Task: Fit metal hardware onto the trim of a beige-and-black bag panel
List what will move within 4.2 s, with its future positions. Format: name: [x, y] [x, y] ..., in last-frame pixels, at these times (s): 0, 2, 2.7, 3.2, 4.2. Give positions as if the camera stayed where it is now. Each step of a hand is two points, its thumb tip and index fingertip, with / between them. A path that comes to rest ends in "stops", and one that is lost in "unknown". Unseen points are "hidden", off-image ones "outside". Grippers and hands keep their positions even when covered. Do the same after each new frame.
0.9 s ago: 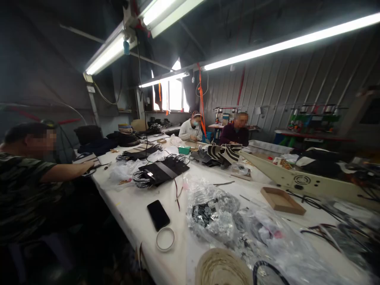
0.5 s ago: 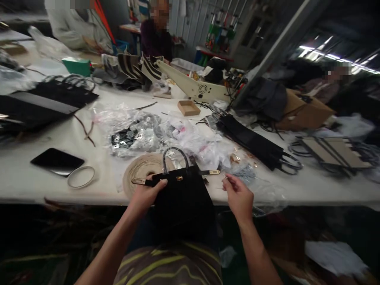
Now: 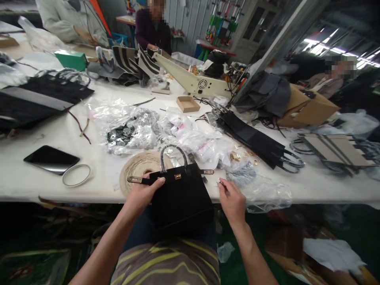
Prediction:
small gold metal fitting: [220, 180] hidden [196, 172] [195, 174] [193, 175]
left hand: [165, 177]/[162, 181] [166, 180]/[162, 181] [166, 179]/[164, 181] [165, 179]/[165, 183] [169, 180]/[169, 183]

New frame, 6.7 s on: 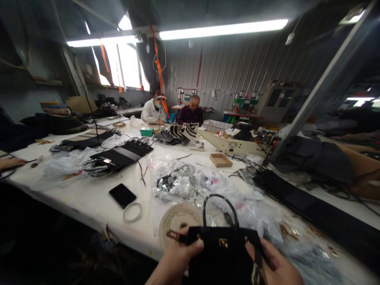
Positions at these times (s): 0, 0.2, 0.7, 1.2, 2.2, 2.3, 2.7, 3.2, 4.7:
beige-and-black bag panel with handle: [221, 260] [227, 266] outside outside [223, 275] [207, 276] [185, 248] [186, 245] [190, 244]
left hand: [204, 240]/[204, 232] [205, 236]/[206, 230] [223, 282]/[273, 248] [241, 241]/[236, 173] [188, 254]/[190, 248] [177, 257]/[179, 254] [169, 229]/[166, 232] [168, 222]/[164, 226] [170, 221]/[174, 210]
right hand: [248, 244]/[249, 233] [252, 249]/[261, 229] [242, 257]/[278, 235] outside [252, 244]/[257, 228] [233, 249]/[234, 236] [202, 225]/[204, 215] [200, 218]/[203, 213] [204, 219]/[202, 210]

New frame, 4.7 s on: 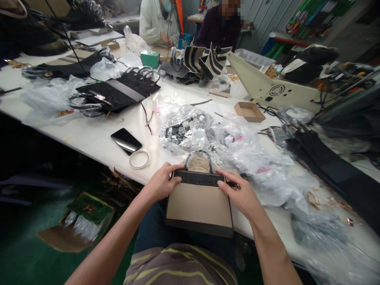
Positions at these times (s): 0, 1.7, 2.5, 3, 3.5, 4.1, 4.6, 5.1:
beige-and-black bag panel with handle: [199, 202] [195, 188] [201, 201] [201, 205] [200, 206] [196, 201] [193, 199] [196, 209]
small silver backing plate: hidden hidden hidden hidden hidden hidden [176, 131] [202, 183]
left hand: [179, 178]/[184, 167] [175, 181]/[175, 174] [180, 176]/[183, 169] [178, 179]/[184, 172] [177, 181]/[181, 175] [176, 183]/[180, 173] [176, 182]/[179, 172] [176, 180]/[181, 175]
right hand: [219, 182]/[217, 172] [219, 181]/[216, 172] [223, 182]/[219, 171] [222, 182]/[218, 173] [219, 183]/[217, 175] [187, 134]/[186, 131] [177, 131]/[179, 130] [204, 182]/[203, 176]

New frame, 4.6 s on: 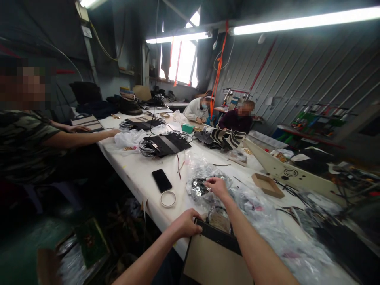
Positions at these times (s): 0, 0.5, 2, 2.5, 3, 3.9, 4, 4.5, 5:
beige-and-black bag panel with handle: [215, 260] [218, 271] [216, 250] [216, 247] [222, 274] [220, 273] [220, 273] [217, 272] [216, 267]
small silver backing plate: [205, 183] [227, 240] hidden hidden hidden [222, 240] stops
left hand: [200, 232]/[203, 222] [200, 229]/[204, 226] [216, 237]/[216, 233] [212, 243]/[219, 240] unknown
right hand: [206, 183]/[207, 183] [229, 238]/[227, 234] unknown

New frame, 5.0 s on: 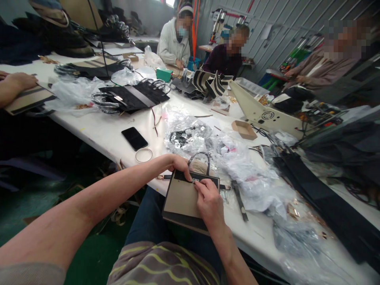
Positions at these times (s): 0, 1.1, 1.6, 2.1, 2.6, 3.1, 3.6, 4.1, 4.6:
flat dark metal hand tool: [240, 201] [260, 215] [247, 202] [214, 180] [210, 180] [211, 178] [218, 180] [212, 178] [211, 170]
right hand: [200, 188]/[193, 183] [251, 204]/[266, 197] [244, 185]/[243, 206] [221, 164]/[217, 183] [212, 167]/[212, 185] [212, 165]/[211, 181] [223, 165]/[220, 183] [222, 157]/[220, 177] [209, 145]/[215, 162]

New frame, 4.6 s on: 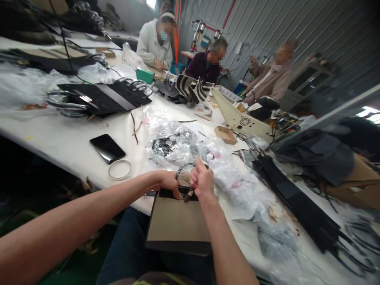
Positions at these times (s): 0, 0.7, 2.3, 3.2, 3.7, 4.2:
beige-and-black bag panel with handle: [178, 219] [173, 224] hidden [169, 219] [172, 227] [171, 228]
flat dark metal hand tool: [195, 184] [200, 202] [196, 199] [182, 180] [198, 193] [191, 203]
right hand: [192, 156]/[198, 173] [203, 180]/[202, 202] [199, 178]/[198, 198] [183, 151]/[188, 170] [208, 164]/[204, 185] [189, 184]/[189, 203]

